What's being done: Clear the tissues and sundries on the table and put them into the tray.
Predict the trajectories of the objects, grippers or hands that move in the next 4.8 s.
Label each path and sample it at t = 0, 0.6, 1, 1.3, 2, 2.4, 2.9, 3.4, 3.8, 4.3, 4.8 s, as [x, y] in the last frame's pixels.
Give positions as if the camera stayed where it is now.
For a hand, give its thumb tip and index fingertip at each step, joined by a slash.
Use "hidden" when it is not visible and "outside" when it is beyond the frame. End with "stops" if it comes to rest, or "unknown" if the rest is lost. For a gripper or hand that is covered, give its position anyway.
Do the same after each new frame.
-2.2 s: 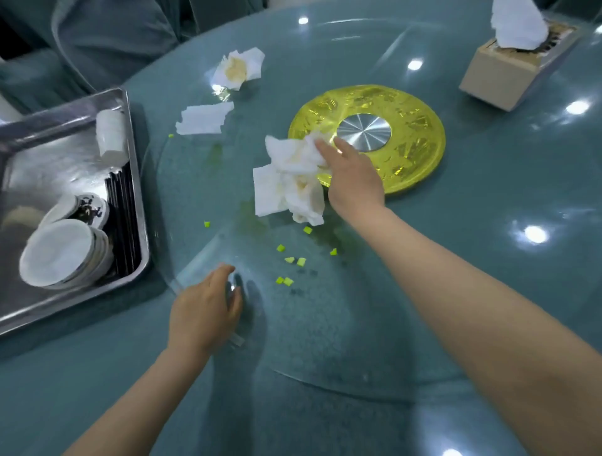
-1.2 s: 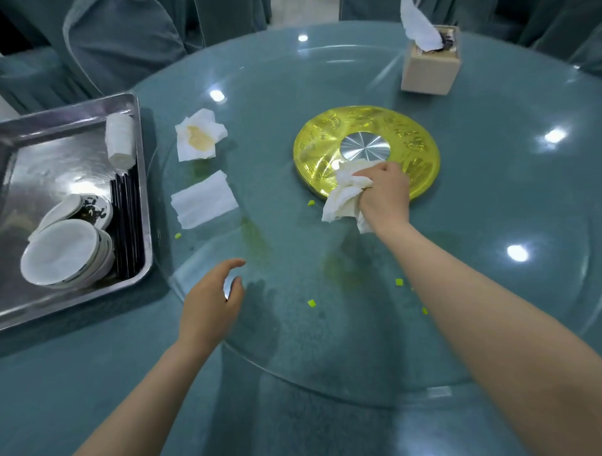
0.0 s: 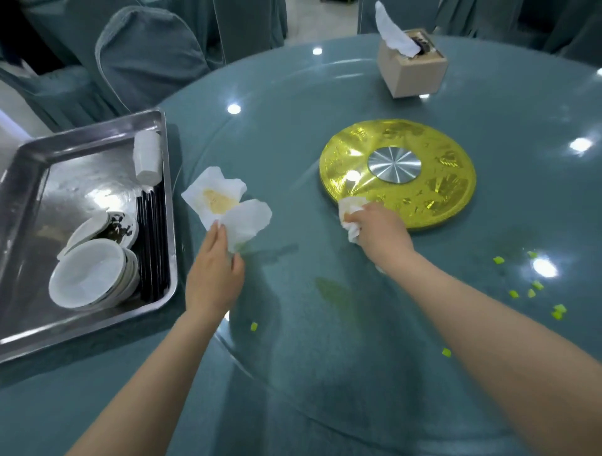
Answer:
crumpled white tissue wad: [354, 218] [348, 232] [343, 222] [259, 207] [40, 240] [33, 291] [33, 291] [33, 291] [33, 291] [33, 291] hidden
yellow-stained tissue: [214, 196] [224, 208] [171, 185] [31, 229] [60, 306] stops
left hand: [232, 252]/[219, 222] [216, 212]/[218, 198] [158, 182]/[157, 168] [7, 234]/[16, 218] outside outside [42, 393]/[51, 355] [188, 383]/[202, 344] [264, 342]/[257, 325] [265, 333]/[273, 327] [328, 336]/[327, 339]
right hand: [358, 230]/[349, 225] [357, 236]/[351, 230] [344, 221]/[327, 218] [241, 206]/[219, 209] outside [30, 268]/[22, 252] [304, 366]/[291, 351] [483, 438]/[476, 382] [458, 430]/[453, 381] [393, 361]/[375, 335] [469, 361]/[456, 347]

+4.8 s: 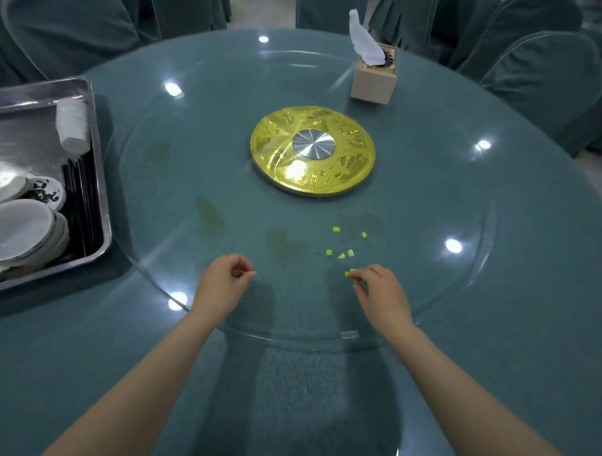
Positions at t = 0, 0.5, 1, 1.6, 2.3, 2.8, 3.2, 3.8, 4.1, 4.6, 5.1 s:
green vegetable scraps: [345, 254] [345, 254] [295, 262] [304, 271] [321, 280] [309, 286] [327, 282] [344, 281] [342, 282] [339, 283] [335, 284]
left hand: [252, 273]/[250, 274] [289, 268]/[291, 265] [269, 266]/[268, 253] [301, 282]/[301, 255] [302, 287]/[303, 275] [279, 283]/[280, 279] [252, 280]/[256, 280] [238, 277]/[236, 285] [290, 284]/[266, 294] [286, 287]/[279, 287] [247, 290]/[238, 294]
right hand: [356, 283]/[349, 275] [343, 252]/[340, 233] [303, 241]/[296, 220] [314, 284]/[307, 269] [325, 285]/[318, 262] [311, 284]/[304, 279] [323, 286]/[321, 279] [339, 254]/[344, 272] [306, 286]/[327, 291] [334, 283]/[342, 295] [350, 248]/[328, 278]

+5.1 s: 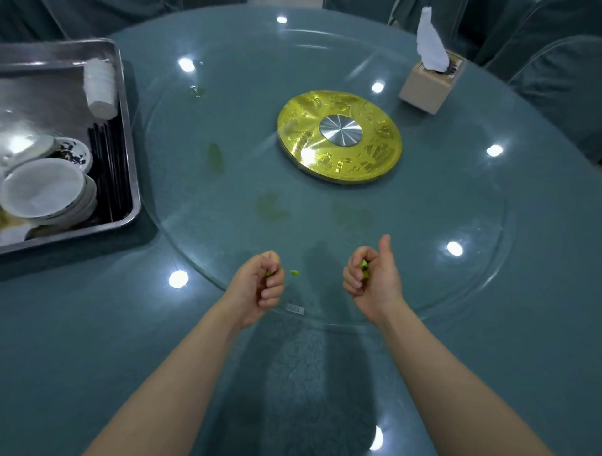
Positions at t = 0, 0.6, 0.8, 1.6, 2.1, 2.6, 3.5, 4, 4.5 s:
green vegetable scraps: [364, 269] [359, 283] [353, 286] [362, 278] [337, 269] [296, 255] [19, 224] stops
left hand: [277, 267]/[269, 270] [306, 285]/[287, 276] [296, 284]/[291, 281] [291, 290]/[273, 300] [296, 285]/[279, 283] [212, 295]/[211, 296] outside outside/[30, 258] [147, 315]/[166, 302]
right hand: [381, 235]/[359, 262] [353, 257]/[354, 278] [347, 261]/[349, 281] [357, 256]/[360, 276] [326, 247]/[330, 265] [281, 237]/[274, 251] outside [195, 240]/[184, 244] [401, 348]/[405, 298]

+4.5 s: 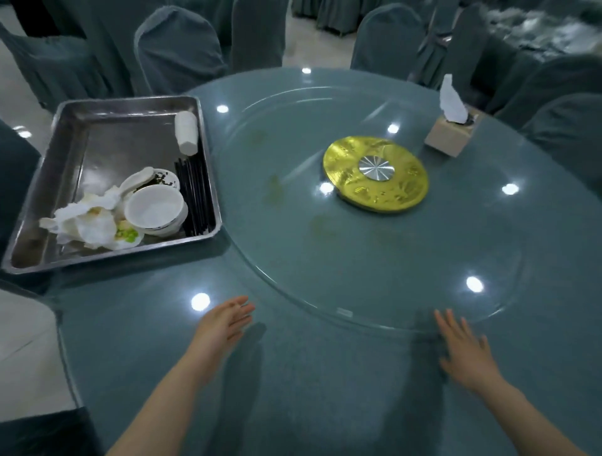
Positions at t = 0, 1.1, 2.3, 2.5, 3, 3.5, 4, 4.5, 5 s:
clean white tissue: [452, 102] [452, 102] [452, 102] [452, 102] [421, 248] [438, 235] [408, 263] [420, 269] [408, 260]
left hand: [239, 306]/[250, 298] [328, 339]/[335, 301] [337, 338]/[344, 305] [337, 336]/[346, 303] [334, 320]/[336, 289] [298, 301]/[311, 276] [298, 299]/[309, 274] [295, 296]/[308, 271] [286, 292]/[302, 269]
right hand: [438, 355]/[440, 311] [414, 357]/[404, 309] [424, 353]/[430, 319] [442, 334]/[456, 304] [451, 253]/[486, 254] [483, 245]/[476, 231] [439, 249]/[443, 241] [382, 258]/[372, 242] [374, 248]/[372, 245]

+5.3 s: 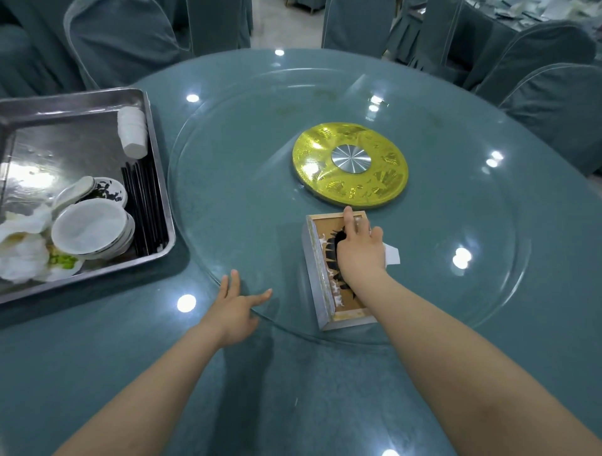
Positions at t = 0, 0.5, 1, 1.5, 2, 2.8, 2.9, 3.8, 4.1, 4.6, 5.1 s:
clean white tissue: [391, 254] [381, 250] [374, 242] [386, 242] [394, 243] [455, 354] [446, 374] [588, 417] outside outside [586, 320]
clean white tissue: hidden hidden hidden hidden [349, 253] [364, 257] [367, 254] [450, 295] [479, 313] [498, 315] [479, 307]
left hand: [251, 313]/[269, 283] [244, 309]/[264, 281] [250, 292]/[259, 273] [319, 247]/[307, 213] [343, 244]/[345, 236] [357, 222]/[353, 222] [364, 228]/[358, 221] [365, 292]/[375, 288] [405, 309]/[422, 306] [460, 306]/[449, 296] [423, 289]/[427, 301]
right hand: [348, 250]/[346, 250] [342, 247]/[342, 242] [341, 238]/[338, 226] [335, 240]/[335, 240] [362, 244]/[364, 245] [369, 266]/[393, 216] [351, 274]/[367, 228] [506, 301]/[494, 301] [518, 303]/[513, 304] [507, 302]/[503, 296] [484, 265]/[494, 267]

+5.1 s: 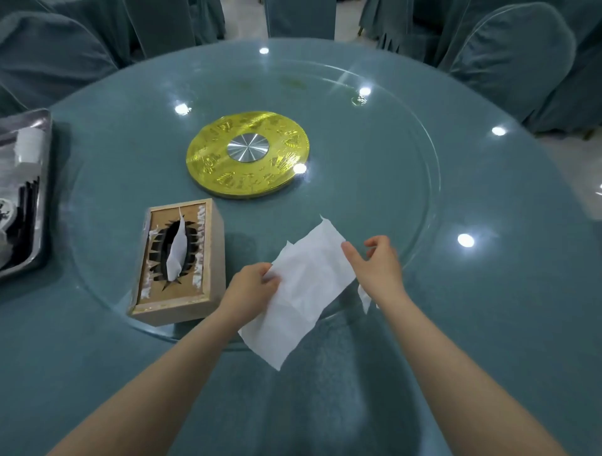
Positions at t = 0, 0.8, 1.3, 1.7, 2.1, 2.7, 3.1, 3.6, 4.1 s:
clean white tissue: [365, 297] [365, 255] [353, 258] [325, 258] [314, 265] [322, 281] [311, 275] [318, 314] [350, 247]
clean white tissue: [296, 291] [322, 273] [322, 273] [322, 273] [317, 275] [325, 291] [304, 300] [318, 338] [348, 254]
left hand: [272, 277]/[270, 290] [344, 251]/[338, 238] [326, 264]/[325, 257] [298, 277]/[303, 274] [286, 275]/[297, 275] [311, 294]/[317, 259] [285, 281]/[294, 276] [267, 298]/[288, 297] [292, 308]/[285, 281]
right hand: [344, 244]/[364, 245] [383, 240]/[389, 241] [385, 235]/[383, 245] [338, 249]/[349, 228] [336, 257]/[360, 250] [335, 262]/[335, 260] [348, 258]/[330, 272] [338, 303]/[330, 301] [355, 279]/[360, 254]

